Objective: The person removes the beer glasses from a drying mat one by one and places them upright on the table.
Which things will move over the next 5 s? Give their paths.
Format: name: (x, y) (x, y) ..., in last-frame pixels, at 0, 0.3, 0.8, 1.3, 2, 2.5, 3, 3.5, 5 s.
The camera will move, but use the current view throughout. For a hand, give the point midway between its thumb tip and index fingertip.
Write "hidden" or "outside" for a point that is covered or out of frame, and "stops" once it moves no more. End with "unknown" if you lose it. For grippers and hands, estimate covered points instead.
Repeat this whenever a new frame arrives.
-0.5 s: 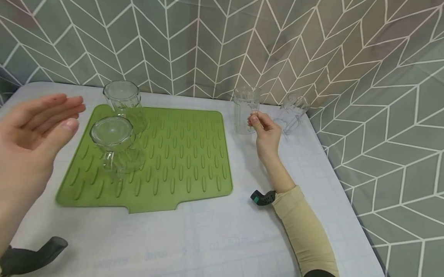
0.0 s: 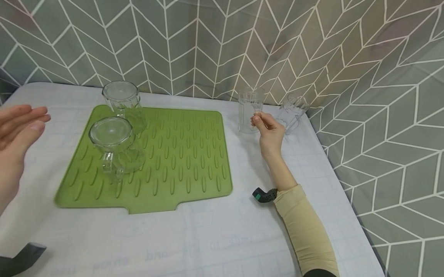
clear glass beer mug: (250, 111) (254, 110) (259, 109) (260, 109) (262, 111) (263, 112) (263, 111) (263, 111) (259, 111)
left hand: (27, 114) (25, 122) (44, 131) (50, 135) (54, 137) (56, 139) (56, 139) (59, 142) (67, 148)
right hand: (253, 114) (258, 113) (265, 112) (266, 115) (264, 121) (265, 123) (265, 123) (265, 122) (269, 116)

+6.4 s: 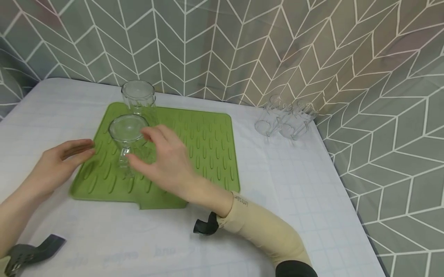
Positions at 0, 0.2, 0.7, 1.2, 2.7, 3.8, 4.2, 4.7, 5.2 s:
clear glass beer mug: (134, 143) (134, 143) (134, 144) (133, 144) (191, 143) (216, 139) (216, 137) (209, 135) (204, 137)
left hand: (85, 144) (86, 144) (86, 145) (86, 145) (100, 145) (197, 150) (197, 143) (187, 133) (180, 126)
right hand: (131, 143) (126, 134) (121, 128) (120, 130) (187, 130) (222, 130) (229, 126) (226, 133) (214, 143)

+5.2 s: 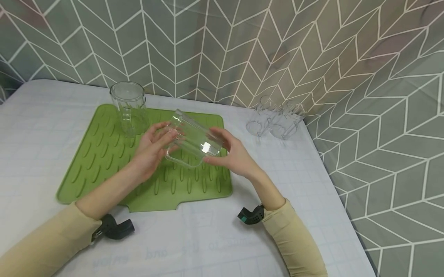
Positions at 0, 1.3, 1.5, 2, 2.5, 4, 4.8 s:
clear glass beer mug: (196, 138) (204, 144) (206, 142) (207, 141) (210, 140) (219, 135) (226, 133)
left hand: (171, 127) (175, 129) (168, 126) (140, 128) (107, 133) (76, 143) (78, 145)
right hand: (205, 143) (201, 143) (203, 141) (205, 140) (208, 138) (217, 133) (224, 130)

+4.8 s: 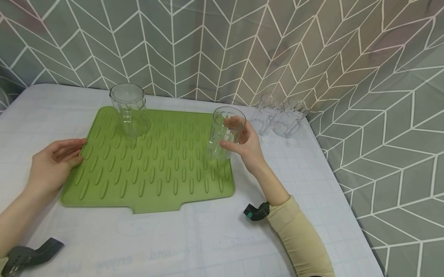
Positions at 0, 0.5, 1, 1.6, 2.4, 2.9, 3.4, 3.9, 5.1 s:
clear glass beer mug: (226, 132) (242, 130) (256, 132) (271, 136) (283, 141) (295, 144) (301, 145) stops
right hand: (225, 130) (241, 127) (257, 130) (271, 135) (285, 139) (299, 140) (306, 141) (313, 144) (311, 141)

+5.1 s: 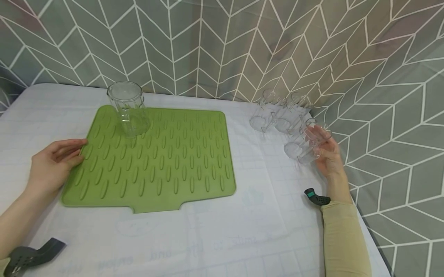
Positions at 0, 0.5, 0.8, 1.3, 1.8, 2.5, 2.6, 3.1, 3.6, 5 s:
right hand: (315, 137) (316, 138) (324, 135) (346, 118) (316, 113) (236, 102) (227, 99) (189, 94) (161, 97) (125, 100)

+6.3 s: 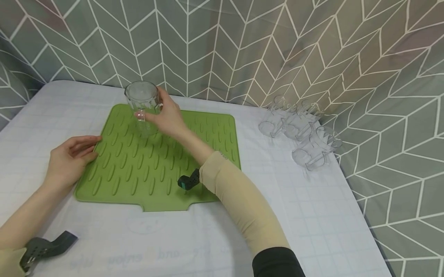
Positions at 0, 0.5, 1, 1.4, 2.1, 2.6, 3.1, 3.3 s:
clear glass beer mug: (144, 109) (151, 104) (168, 104) (184, 108) (212, 125) (223, 131) (227, 136) (227, 137)
left hand: (93, 145) (93, 145) (94, 144) (94, 145) (94, 143) (131, 143) (193, 153) (207, 154)
right hand: (140, 98) (147, 94) (166, 92) (183, 97) (213, 114) (224, 122) (231, 126) (233, 128)

